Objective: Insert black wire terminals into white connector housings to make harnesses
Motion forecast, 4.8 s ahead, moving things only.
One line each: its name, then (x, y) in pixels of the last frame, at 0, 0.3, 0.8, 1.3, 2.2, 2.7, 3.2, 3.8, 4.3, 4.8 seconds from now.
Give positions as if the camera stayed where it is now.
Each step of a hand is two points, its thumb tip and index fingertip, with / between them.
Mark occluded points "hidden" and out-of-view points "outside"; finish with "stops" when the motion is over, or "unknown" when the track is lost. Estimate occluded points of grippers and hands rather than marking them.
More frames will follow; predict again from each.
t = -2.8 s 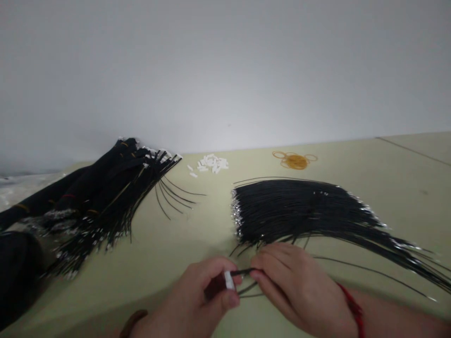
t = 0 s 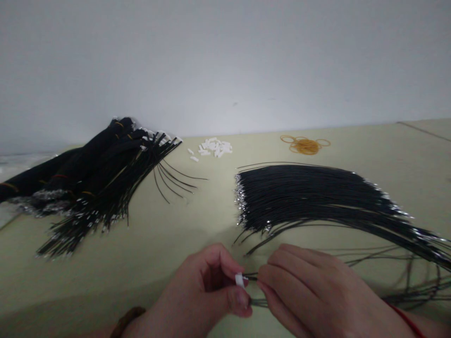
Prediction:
white connector housing with black wires: (240, 282) (242, 289) (240, 284) (241, 284) (245, 290) (243, 289) (244, 290) (245, 298) (245, 290) (240, 280)
black wire with metal terminal: hidden hidden (251, 249) (251, 281) (253, 288) (253, 287) (254, 287) hidden hidden hidden
black wire with metal terminal: hidden hidden hidden hidden hidden hidden hidden hidden (253, 244) (252, 278)
left hand: (262, 302)/(239, 281) (257, 309)/(239, 288) (255, 309)/(239, 283) (255, 310)/(240, 285) (257, 307)/(242, 293) (258, 306)/(243, 290) (257, 308)/(242, 292) (257, 316)/(244, 299) (258, 306)/(243, 289) (260, 300)/(241, 280)
right hand: (267, 288)/(275, 293) (262, 295)/(270, 300) (259, 246)/(258, 246) (263, 284)/(272, 285) (262, 292)/(270, 291) (264, 283)/(271, 290) (264, 285)/(271, 290) (260, 247)/(260, 251) (259, 243)/(261, 242) (269, 278)/(271, 284)

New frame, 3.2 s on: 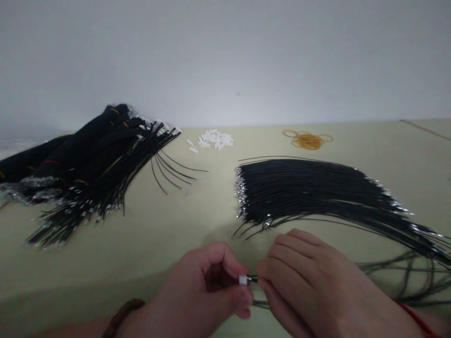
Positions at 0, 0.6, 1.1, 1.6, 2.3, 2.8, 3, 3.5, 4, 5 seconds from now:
white connector housing with black wires: (243, 282) (244, 290) (244, 282) (239, 272) (238, 271) (239, 273) (240, 276) (243, 280) (239, 272) (237, 268)
black wire with metal terminal: hidden hidden (253, 237) (253, 270) (252, 272) (254, 274) (254, 275) (251, 277) hidden hidden
left hand: (256, 300)/(241, 284) (256, 307)/(243, 291) (257, 298)/(242, 281) (260, 292)/(241, 272) (260, 292)/(238, 271) (260, 295)/(239, 275) (257, 297)/(239, 278) (260, 295)/(240, 279) (259, 288)/(241, 270) (252, 267)/(237, 261)
right hand: (265, 277)/(271, 282) (261, 240)/(259, 243) (259, 236)/(260, 234) (272, 270)/(271, 277) (267, 283)/(273, 281) (266, 281)/(270, 280) (266, 278)/(272, 279) (266, 263)/(263, 267) (267, 214)/(265, 214) (271, 285)/(278, 300)

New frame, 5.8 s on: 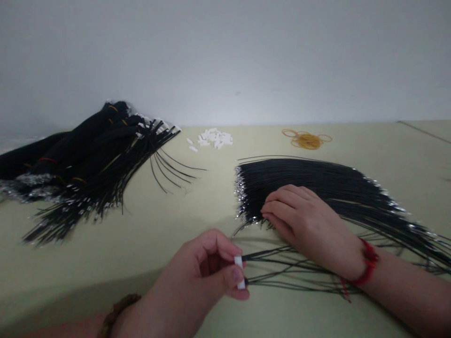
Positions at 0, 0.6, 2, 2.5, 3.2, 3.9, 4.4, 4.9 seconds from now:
white connector housing with black wires: (240, 272) (237, 267) (240, 272) (236, 263) (234, 261) (242, 276) (207, 251) hidden
black wire with metal terminal: hidden hidden hidden (265, 242) (256, 279) hidden hidden hidden
left hand: (257, 269)/(238, 262) (251, 268)/(236, 259) (255, 272)/(240, 263) (250, 259)/(234, 254) (246, 257)/(232, 253) (251, 279)/(242, 272) unknown
right hand: (266, 211)/(264, 211) (274, 270)/(269, 276) (267, 217)/(262, 217) (281, 242)/(269, 242) (281, 284)/(287, 298) (286, 285)/(259, 265) (328, 187)/(311, 197) (302, 246)/(294, 259)

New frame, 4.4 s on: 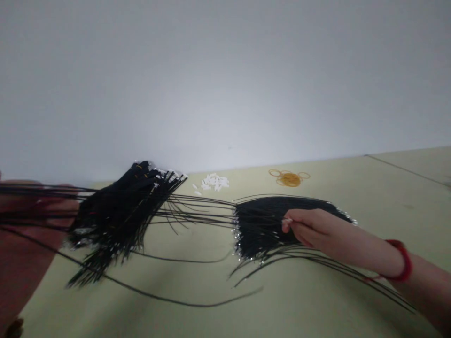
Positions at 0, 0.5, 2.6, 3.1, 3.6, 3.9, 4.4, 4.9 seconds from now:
white connector housing with black wires: (209, 268) (163, 216) hidden hidden hidden hidden hidden hidden
white connector housing: hidden hidden hidden (236, 281) (225, 292) (225, 290) (225, 290) (225, 298)
black wire with metal terminal: hidden hidden hidden hidden (238, 269) (235, 281) (236, 285) (233, 290)
right hand: (291, 226)/(285, 233) (278, 273)/(276, 286) unknown

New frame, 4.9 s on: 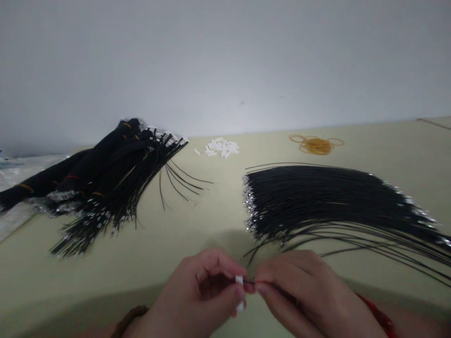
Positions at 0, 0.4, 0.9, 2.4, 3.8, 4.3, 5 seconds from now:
white connector housing: (240, 292) (238, 281) (239, 281) (242, 287) (234, 291) (241, 294) (247, 304)
black wire with metal terminal: (250, 283) (252, 266) (252, 264) (251, 274) (247, 287) hidden hidden
black wire with metal terminal: hidden hidden (263, 237) (251, 280) (253, 304) (252, 286) (252, 300)
left hand: (254, 290)/(244, 284) (248, 278)/(239, 273) (248, 278)/(237, 274) (251, 286)/(242, 282) (245, 291)/(230, 285) (255, 300)/(235, 287) (251, 309)/(240, 303)
right hand: (272, 277)/(264, 289) (268, 234)/(263, 236) (273, 228)/(267, 231) (266, 270)/(260, 279) (273, 298)/(261, 303) (273, 278)/(264, 290) (265, 296)/(259, 305)

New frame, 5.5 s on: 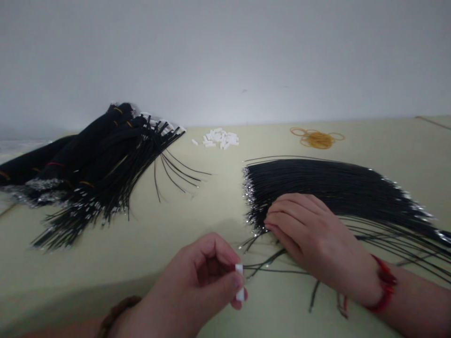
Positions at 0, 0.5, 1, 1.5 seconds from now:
white connector housing: (240, 282) (240, 276) (241, 278) (244, 290)
black wire with metal terminal: (262, 231) (267, 266) (255, 269) (252, 279)
left hand: (251, 273)/(236, 269) (248, 271)/(236, 265) (252, 276)/(236, 269) (253, 290)/(238, 276)
right hand: (272, 222)/(268, 223) (282, 259)/(273, 263) (279, 280)/(267, 280) (273, 270)/(264, 277)

